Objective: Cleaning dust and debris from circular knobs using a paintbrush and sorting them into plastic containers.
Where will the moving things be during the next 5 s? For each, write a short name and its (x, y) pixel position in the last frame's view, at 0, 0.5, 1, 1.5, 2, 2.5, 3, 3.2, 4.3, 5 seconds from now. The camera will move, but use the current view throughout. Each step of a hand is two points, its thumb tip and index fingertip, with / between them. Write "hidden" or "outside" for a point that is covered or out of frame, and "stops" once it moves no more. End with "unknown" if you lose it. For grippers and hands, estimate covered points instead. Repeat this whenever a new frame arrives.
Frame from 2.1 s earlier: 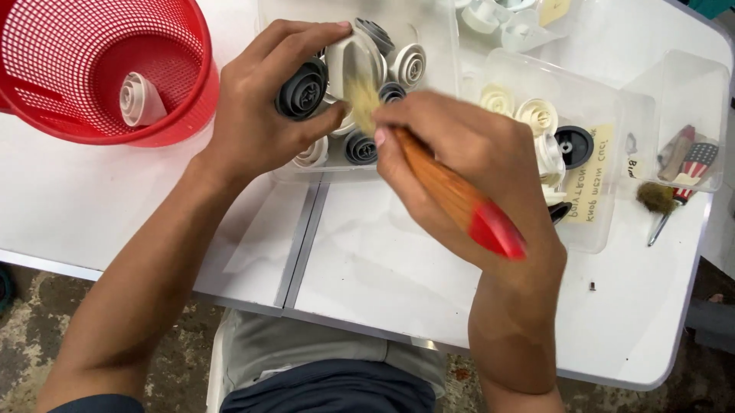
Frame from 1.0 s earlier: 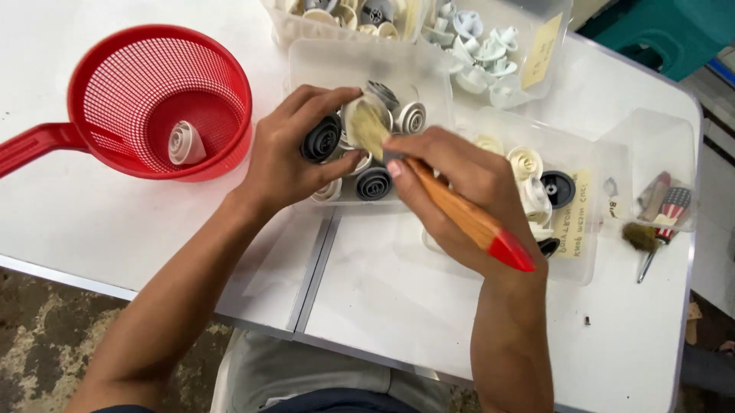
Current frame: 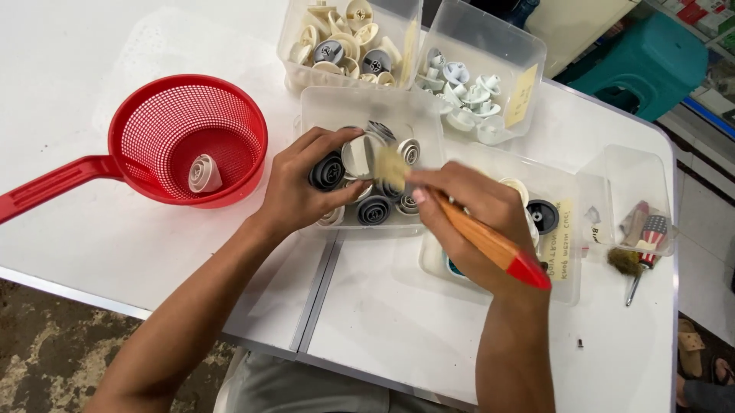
wooden paintbrush with red tip: (455, 217) (444, 188) (424, 177) (430, 204) (432, 211) (441, 204) (432, 199) (406, 215) (411, 211) (415, 202)
light grey round knob: (363, 155) (365, 153) (364, 150) (348, 140) (348, 141) (350, 145) (352, 148) (349, 142) (342, 132) (344, 139)
dark grey round knob: (327, 172) (327, 171) (317, 164) (307, 155) (304, 153) (309, 157) (314, 159) (309, 156) (301, 149) (305, 154)
left hand: (370, 181)/(359, 131) (371, 177)/(360, 131) (359, 170)/(351, 123) (346, 154)/(340, 124) (346, 155)/(341, 127) (348, 156)/(343, 127) (352, 158)/(347, 130) (346, 153)/(341, 128) (338, 143)/(332, 119) (338, 143)/(335, 122)
right hand: (415, 195)/(403, 185) (398, 182)/(400, 151) (370, 176)/(402, 148) (403, 191)/(395, 169) (405, 196)/(390, 185) (409, 187)/(393, 175) (401, 186)/(388, 169) (388, 203)/(377, 195) (389, 194)/(373, 185) (396, 184)/(383, 175)

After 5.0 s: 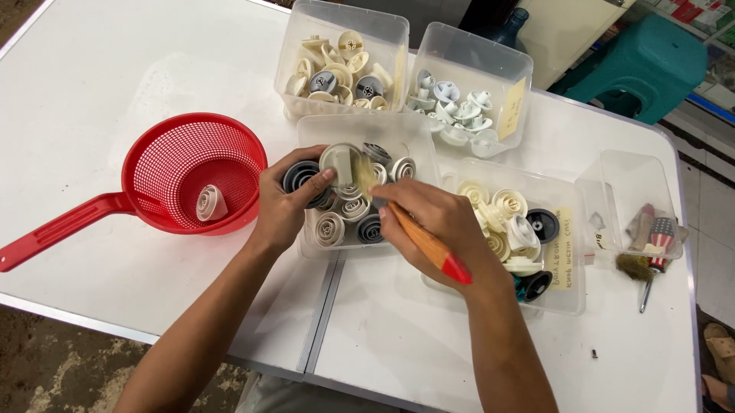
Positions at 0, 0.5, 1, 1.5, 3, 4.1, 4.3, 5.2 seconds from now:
wooden paintbrush with red tip: (407, 223) (410, 234) (391, 236) (398, 233) (405, 199) (441, 213) (411, 222) (413, 221)
light grey round knob: (340, 165) (338, 159) (328, 153) (329, 154) (358, 173) (341, 164) stops
dark grey round knob: (304, 181) (302, 178) (295, 176) (295, 177) (323, 193) (313, 183) stops
left hand: (334, 170)/(330, 150) (330, 168)/(326, 147) (312, 159)/(312, 131) (319, 161)/(314, 131) (350, 188)/(349, 142) (333, 175)/(333, 137) stops
right hand: (387, 207)/(375, 198) (388, 217)/(374, 208) (372, 216)/(356, 204) (368, 219)/(352, 207) (373, 191)/(385, 173) (404, 204)/(381, 187) (391, 206)/(369, 189) (390, 206)/(370, 185)

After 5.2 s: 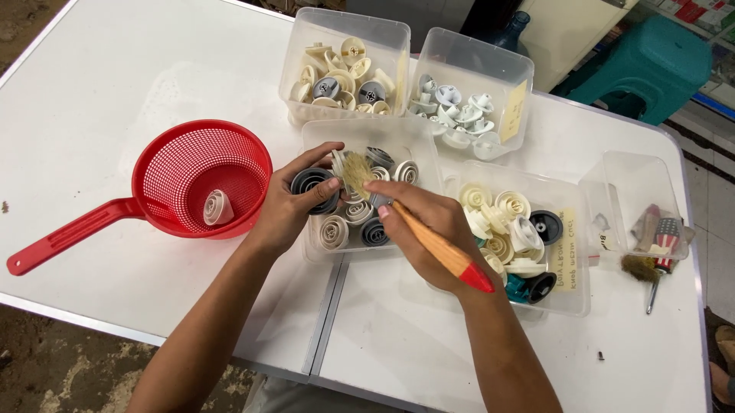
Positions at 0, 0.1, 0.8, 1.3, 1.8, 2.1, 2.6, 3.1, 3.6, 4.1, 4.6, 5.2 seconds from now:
wooden paintbrush with red tip: (413, 224) (413, 231) (418, 234) (432, 238) (426, 233) (407, 246) (423, 240) (439, 239) (438, 230) (436, 236) (448, 234) (421, 231)
light grey round knob: (346, 170) (343, 166) (336, 170) (341, 179) (341, 179) (343, 179) (346, 181) (346, 181) (351, 186) (354, 188) (352, 191) (350, 183)
left hand: (334, 178)/(332, 144) (333, 175)/(331, 141) (324, 175)/(329, 142) (330, 185)/(334, 151) (330, 183)/(330, 152) (330, 183)/(330, 153) (333, 184)/(334, 156) (333, 185)/(334, 158) (343, 194)/(341, 153) (344, 192)/(355, 174) (346, 194)/(351, 175) (343, 188)/(344, 166)
right hand: (391, 208)/(370, 189) (388, 216)/(369, 201) (388, 224)/(364, 211) (392, 223)/(370, 207) (387, 219)/(365, 202) (381, 231)/(361, 225) (392, 220)/(375, 219) (401, 214)/(382, 206) (398, 212)/(376, 200) (400, 212)/(375, 201) (406, 209)/(383, 195) (398, 216)/(381, 209)

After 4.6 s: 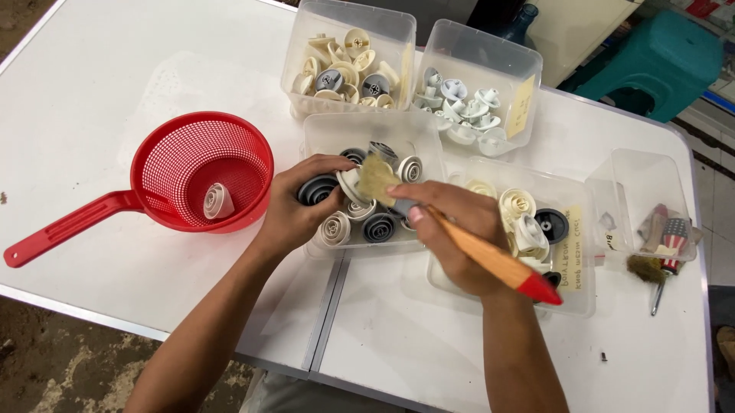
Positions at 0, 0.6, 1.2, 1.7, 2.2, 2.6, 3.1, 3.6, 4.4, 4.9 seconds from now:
wooden paintbrush with red tip: (452, 232) (425, 228) (431, 231) (439, 234) (439, 233) (423, 235) (433, 238) (436, 240) (434, 225) (420, 210)
light grey round knob: (355, 186) (353, 178) (352, 181) (351, 179) (348, 176) (350, 178) (348, 175) (345, 177) (348, 177) (353, 171)
left hand: (348, 190)/(353, 170) (345, 183)/(346, 160) (345, 184)/(345, 158) (343, 184)/(346, 158) (344, 184)/(344, 159) (340, 183)/(342, 158) stops
right hand: (410, 206)/(386, 191) (401, 213)/(384, 205) (398, 211)/(379, 205) (399, 213)/(379, 205) (399, 210)/(381, 198) (391, 212)/(376, 207) (394, 215)/(376, 208) (397, 211)/(374, 198) (402, 208)/(387, 197) (381, 198)/(384, 179)

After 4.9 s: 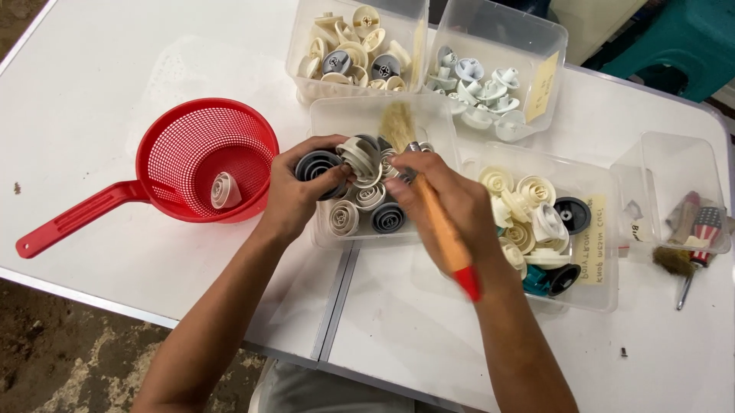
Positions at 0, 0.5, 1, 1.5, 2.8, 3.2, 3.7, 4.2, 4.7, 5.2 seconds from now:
wooden paintbrush with red tip: (430, 200) (440, 193) (444, 198) (469, 223) (407, 230) (438, 225) (455, 236) (421, 238) (433, 233) (437, 235)
light grey round knob: (359, 157) (374, 179) (349, 159) (352, 163) (344, 172) (343, 168) (346, 167) stops
dark grey round knob: (319, 171) (320, 185) (309, 173) stops
left hand: (345, 168)/(344, 140) (341, 169)/(358, 149) (340, 168)/(346, 146) stops
right hand: (388, 186)/(391, 167) (395, 185)/(411, 167) (410, 170)/(403, 134) (409, 204)/(403, 180) (376, 205)/(367, 185) (400, 199)/(391, 193) (394, 211)/(381, 201) (384, 217)/(372, 212) (389, 210)/(382, 220) (391, 208)/(380, 207)

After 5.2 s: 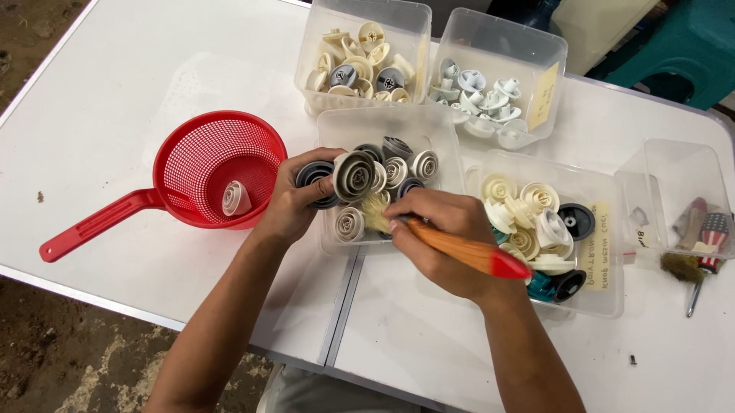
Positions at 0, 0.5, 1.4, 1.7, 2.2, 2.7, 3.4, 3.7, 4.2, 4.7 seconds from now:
wooden paintbrush with red tip: (439, 239) (445, 235) (447, 234) (415, 241) (415, 234) (424, 233) (426, 210) (423, 225) (410, 227) (412, 231)
light grey round knob: (355, 176) (353, 175) (350, 172) (346, 165) (347, 164) (349, 155) (367, 176) (360, 170) (360, 161) (351, 157)
right hand: (394, 213)/(384, 212) (392, 212)/(384, 209) (396, 214)/(385, 198) (380, 221)/(375, 208) (383, 214)/(379, 204) (392, 206)/(386, 195) (394, 189)/(401, 166) (395, 200)/(394, 169) (385, 208)/(379, 190) (385, 203)/(381, 194)

